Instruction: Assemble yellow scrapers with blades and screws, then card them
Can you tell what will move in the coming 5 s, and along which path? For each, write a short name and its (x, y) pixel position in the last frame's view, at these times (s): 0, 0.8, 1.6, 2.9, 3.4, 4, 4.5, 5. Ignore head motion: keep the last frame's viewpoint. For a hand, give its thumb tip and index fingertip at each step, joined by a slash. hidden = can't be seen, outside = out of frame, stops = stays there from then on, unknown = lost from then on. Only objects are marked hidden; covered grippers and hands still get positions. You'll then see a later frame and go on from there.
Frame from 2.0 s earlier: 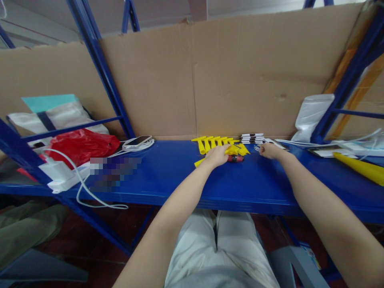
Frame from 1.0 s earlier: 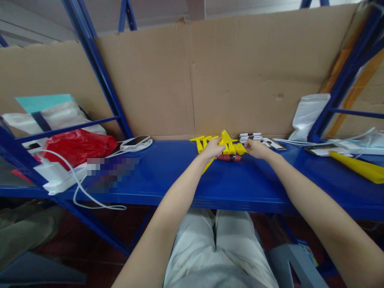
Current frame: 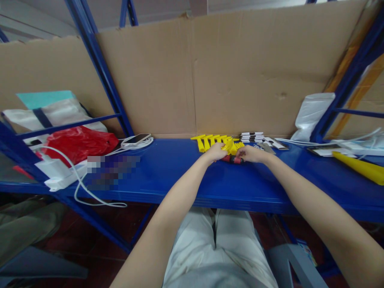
yellow scraper: (226, 149) (217, 154) (218, 156) (220, 155) (220, 155) (217, 156) stops
left hand: (225, 154)/(226, 148) (226, 149)/(224, 146) (229, 152)/(229, 148) (232, 150)/(231, 145) (231, 150)/(233, 146) (226, 149)/(225, 145) stops
right hand: (241, 158)/(236, 160) (236, 147)/(240, 147) (231, 144)/(237, 144) (234, 143)/(237, 138) (234, 143)/(236, 139) (257, 143)/(254, 143) (263, 151)/(258, 152) (249, 148)/(250, 152)

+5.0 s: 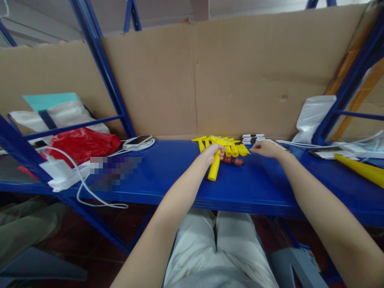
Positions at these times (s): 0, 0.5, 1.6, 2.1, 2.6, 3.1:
red and black screwdriver: (232, 161) (234, 157) (255, 131) (257, 131) (255, 131) (252, 132)
right hand: (251, 150)/(252, 154) (235, 161)/(240, 159) (272, 115)/(276, 123) (273, 116)/(279, 122) (270, 116)/(274, 121) (266, 117)/(267, 120)

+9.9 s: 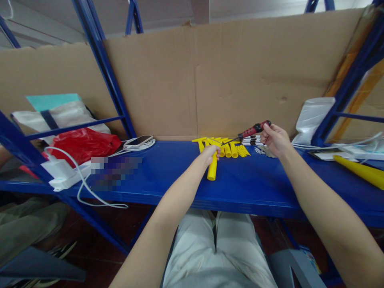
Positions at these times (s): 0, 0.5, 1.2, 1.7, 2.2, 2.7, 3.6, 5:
red and black screwdriver: (250, 132) (249, 131) (252, 132) (257, 137) (242, 145) (232, 157) stops
right hand: (261, 123)/(265, 128) (259, 124)/(263, 126) (261, 121)/(270, 128) (267, 121)/(277, 131) (248, 133)/(257, 137) (234, 157)/(240, 155) (234, 157)/(240, 161) (265, 155)/(257, 154)

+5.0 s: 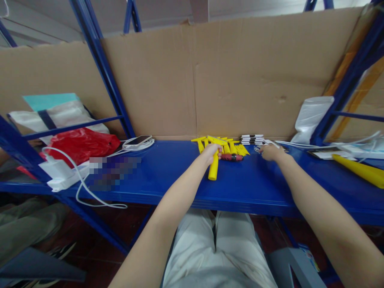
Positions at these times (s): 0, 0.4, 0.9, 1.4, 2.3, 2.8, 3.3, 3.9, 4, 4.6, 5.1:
yellow scraper: (215, 157) (216, 157) (223, 155) (221, 157) (223, 158) (222, 156) (225, 150) (220, 148) (219, 147) (219, 151) (221, 153)
left hand: (222, 149)/(221, 145) (223, 148)/(222, 145) (229, 148)/(229, 137) (229, 152)/(230, 141) (232, 153)/(235, 142) (229, 150)/(231, 139) (227, 155)/(235, 141) (222, 152)/(228, 135) (220, 152)/(225, 135) (223, 151)/(222, 134) (228, 153)/(222, 136)
right hand: (264, 154)/(256, 153) (259, 154)/(256, 155) (256, 156)/(254, 159) (254, 156)/(252, 159) (238, 146)/(238, 148) (238, 144)/(238, 145) (240, 141)/(241, 142) (251, 140)/(248, 141) (259, 143)/(255, 143) (263, 153)/(261, 155) (262, 153)/(260, 157)

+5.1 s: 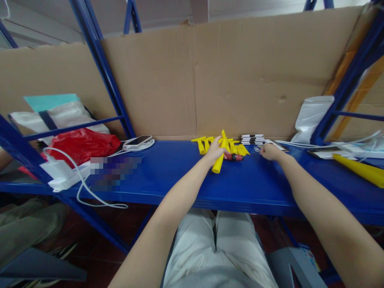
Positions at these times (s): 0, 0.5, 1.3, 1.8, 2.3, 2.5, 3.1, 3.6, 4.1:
yellow scraper: (221, 153) (226, 156) (228, 158) (228, 158) (228, 157) (228, 157) (225, 154) (218, 152) (218, 152)
left hand: (228, 153)/(223, 135) (233, 155)/(231, 139) (235, 158)/(236, 141) (235, 158)/(237, 141) (235, 158)/(237, 140) (236, 157)/(238, 139) (233, 152)/(230, 136) (223, 147)/(213, 136) (222, 147)/(214, 136)
right hand: (263, 153)/(260, 156) (246, 140)/(244, 142) (240, 141)/(241, 143) (239, 141)/(240, 142) (238, 142)/(238, 138) (237, 141)/(236, 140) (236, 144)/(238, 142) (234, 160)/(238, 160) (233, 153)/(236, 154)

